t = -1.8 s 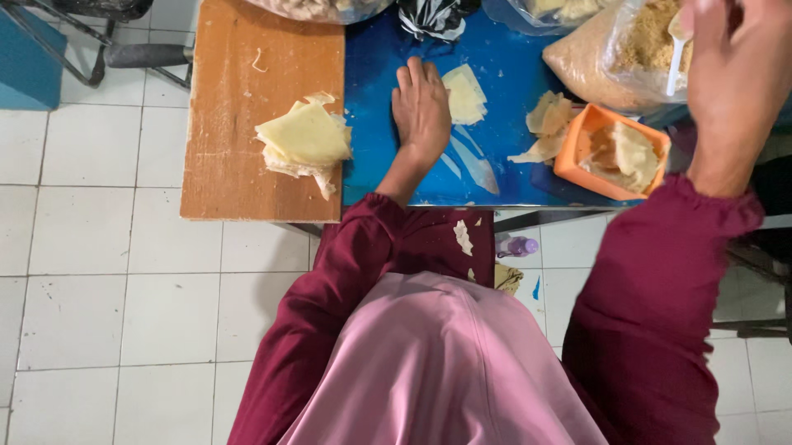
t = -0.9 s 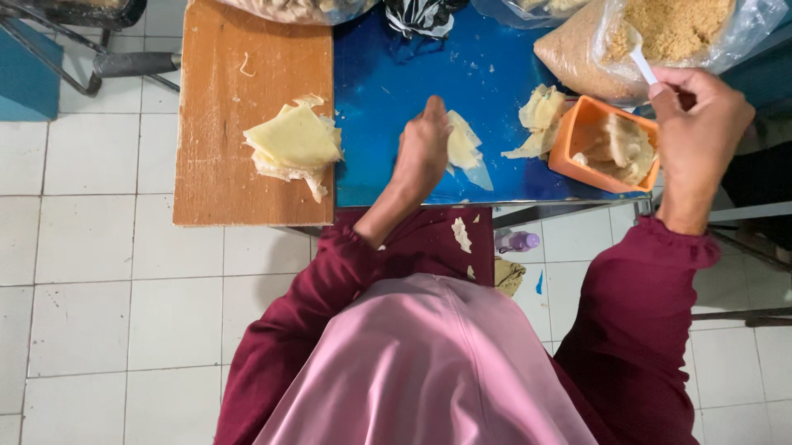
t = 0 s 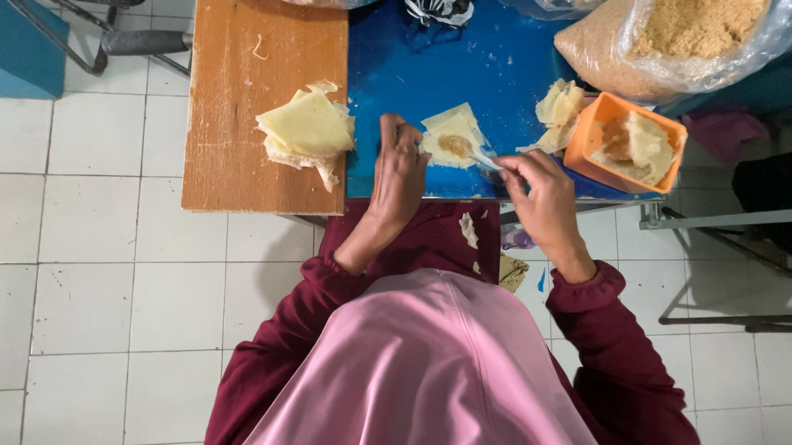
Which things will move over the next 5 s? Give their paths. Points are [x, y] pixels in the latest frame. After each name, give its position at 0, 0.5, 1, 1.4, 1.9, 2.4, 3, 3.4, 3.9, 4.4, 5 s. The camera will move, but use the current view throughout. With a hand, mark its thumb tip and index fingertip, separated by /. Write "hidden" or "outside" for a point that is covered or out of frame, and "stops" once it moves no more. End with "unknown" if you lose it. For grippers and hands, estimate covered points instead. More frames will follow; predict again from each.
white plastic spoon: [479, 156] [523, 128] [695, 40] stops
thin pale pastry wrapper: [452, 138] [453, 140] [456, 138] [455, 138] [453, 137] [456, 132] [457, 129] [461, 129] [462, 119] hidden hidden
left hand: [422, 156]/[418, 137] [427, 150]/[425, 147] [446, 163]/[439, 143] [443, 172]/[445, 147] [445, 175]/[446, 148] [444, 143]/[443, 141] [446, 140]/[441, 141] [442, 128]/[440, 130] [439, 145]/[432, 124] [435, 145]/[429, 129] [434, 148]/[419, 133]
right hand: [504, 171]/[499, 159] [570, 161]/[566, 152] [572, 124]/[574, 125] [476, 161]/[482, 158] [464, 166]/[461, 155] [462, 144]/[465, 140] [452, 151]/[459, 144] [472, 155]/[467, 142] [479, 132]/[465, 92] outside [719, 76]/[717, 69]

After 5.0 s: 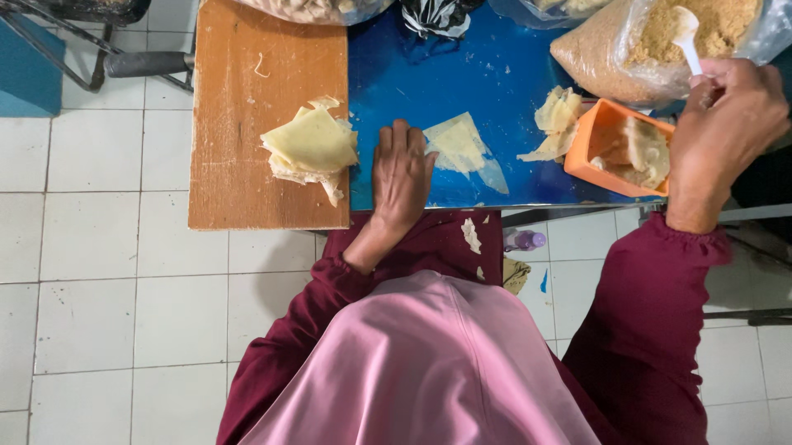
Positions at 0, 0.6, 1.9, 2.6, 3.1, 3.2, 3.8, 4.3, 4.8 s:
white plastic spoon: [688, 43] [670, 53] [480, 161] [706, 41] [694, 43] stops
left hand: [435, 156]/[420, 142] [438, 155]/[431, 148] [431, 150]/[437, 127] [446, 165]/[446, 138] [446, 165]/[447, 140] [447, 164]/[447, 140] [451, 171]/[449, 145] [438, 139]/[444, 136] [445, 145]/[446, 141]
right hand: [713, 78]/[711, 71] [686, 85]/[685, 71] [507, 184]/[497, 170] [674, 78]/[716, 42] [485, 167]/[490, 161] [485, 162]/[490, 162] [462, 168]/[466, 153] [465, 141]/[468, 138] [464, 153]/[464, 145]

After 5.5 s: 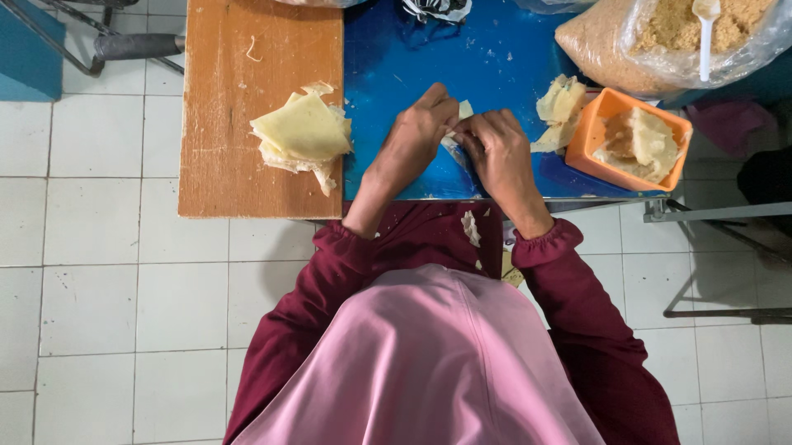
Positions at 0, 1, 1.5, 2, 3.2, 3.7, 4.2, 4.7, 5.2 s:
white plastic spoon: [707, 32] [707, 32] [707, 32] hidden [684, 49] [517, 125] [474, 169] [773, 16] [700, 26]
thin pale pastry wrapper: hidden [451, 134] [451, 134] [465, 127] [442, 152] stops
left hand: [449, 127]/[449, 122] [438, 120]/[437, 105] [438, 124]/[431, 111] [454, 119]/[447, 112] [413, 150]/[419, 117] [416, 159]/[415, 121] [411, 154]/[413, 120] [429, 161]/[429, 127] [432, 171]/[434, 141]
right hand: [456, 134]/[464, 129] [478, 133]/[467, 104] [468, 118]/[459, 103] unknown

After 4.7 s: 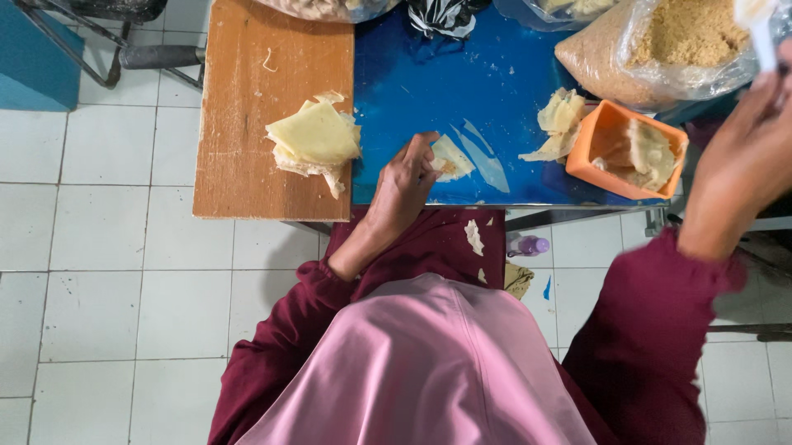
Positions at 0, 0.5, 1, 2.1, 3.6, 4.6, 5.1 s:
white plastic spoon: [761, 35] [692, 43] stops
small stack of pastry wrappers: [314, 132] [314, 132] [314, 132] [314, 132] [321, 135] [416, 120] [432, 137]
left hand: [433, 170]/[434, 136] [436, 179]/[438, 149] [439, 184]/[439, 154] [440, 158]/[435, 157] [297, 133]/[275, 128] [430, 135]/[411, 122] [429, 130]/[430, 128]
right hand: [759, 91]/[764, 62] [491, 175]/[482, 163] [462, 180]/[455, 163] [448, 168]/[451, 160] outside [432, 140]/[435, 134] [478, 119]/[472, 122]

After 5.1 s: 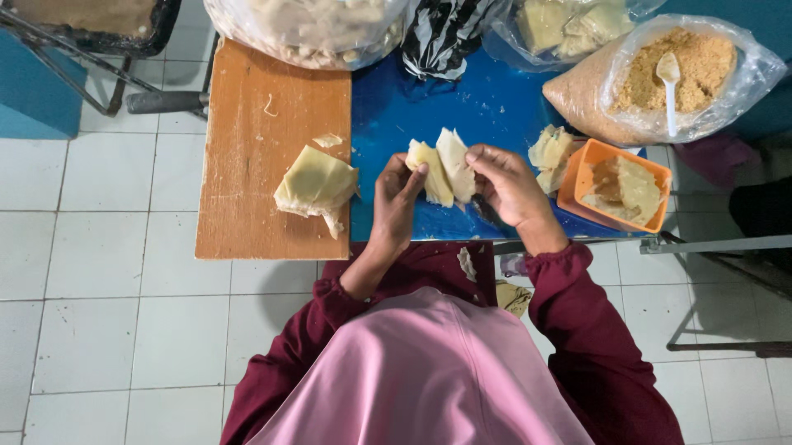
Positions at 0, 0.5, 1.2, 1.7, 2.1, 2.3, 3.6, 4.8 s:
thin pale pastry wrapper: [455, 164] [456, 124] stops
thin pale pastry wrapper: hidden hidden hidden [467, 149] [477, 117] [487, 107] [458, 133] [458, 133]
left hand: [425, 164]/[426, 161] [411, 167]/[412, 158] [425, 167]/[421, 158] [413, 164]/[412, 158] [404, 166]/[401, 156] [403, 165]/[401, 155] [418, 170]/[416, 169] [399, 168]/[398, 167]
right hand: [472, 153]/[466, 155] [467, 144]/[455, 127] [462, 152]/[457, 155] [490, 137]/[493, 129] [487, 90]/[488, 88] [485, 82]/[485, 83] [444, 170]/[444, 165] [463, 152]/[460, 151]

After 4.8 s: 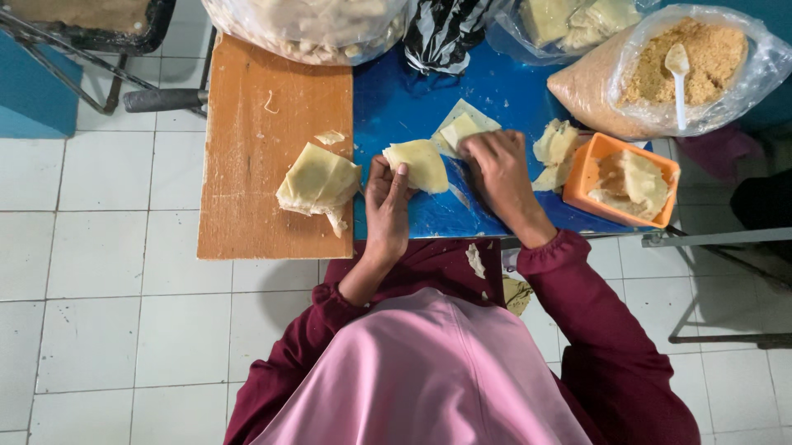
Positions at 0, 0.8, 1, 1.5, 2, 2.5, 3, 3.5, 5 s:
small stack of pastry wrappers: [417, 164] [432, 165] [429, 169] [412, 170] [413, 168] [433, 171] [414, 174] stops
thin pale pastry wrapper: hidden hidden hidden [497, 112] [461, 152] stops
thin pale pastry wrapper: hidden hidden hidden hidden hidden hidden [475, 131] [459, 162] [465, 159]
left hand: [402, 165]/[401, 163] [422, 168]/[425, 169] [420, 168]/[424, 168] [392, 165]/[399, 164] [402, 171]/[400, 161] [428, 178]/[429, 176] [395, 169]/[400, 168] [402, 170]/[407, 169] [394, 171]/[403, 169]
right hand: [466, 147]/[463, 146] [436, 181]/[445, 163] [448, 169]/[448, 163] [495, 123]/[497, 121] [464, 174]/[459, 165] [440, 184]/[448, 172] [483, 143]/[481, 142] [455, 186]/[457, 171] [461, 202]/[461, 188]

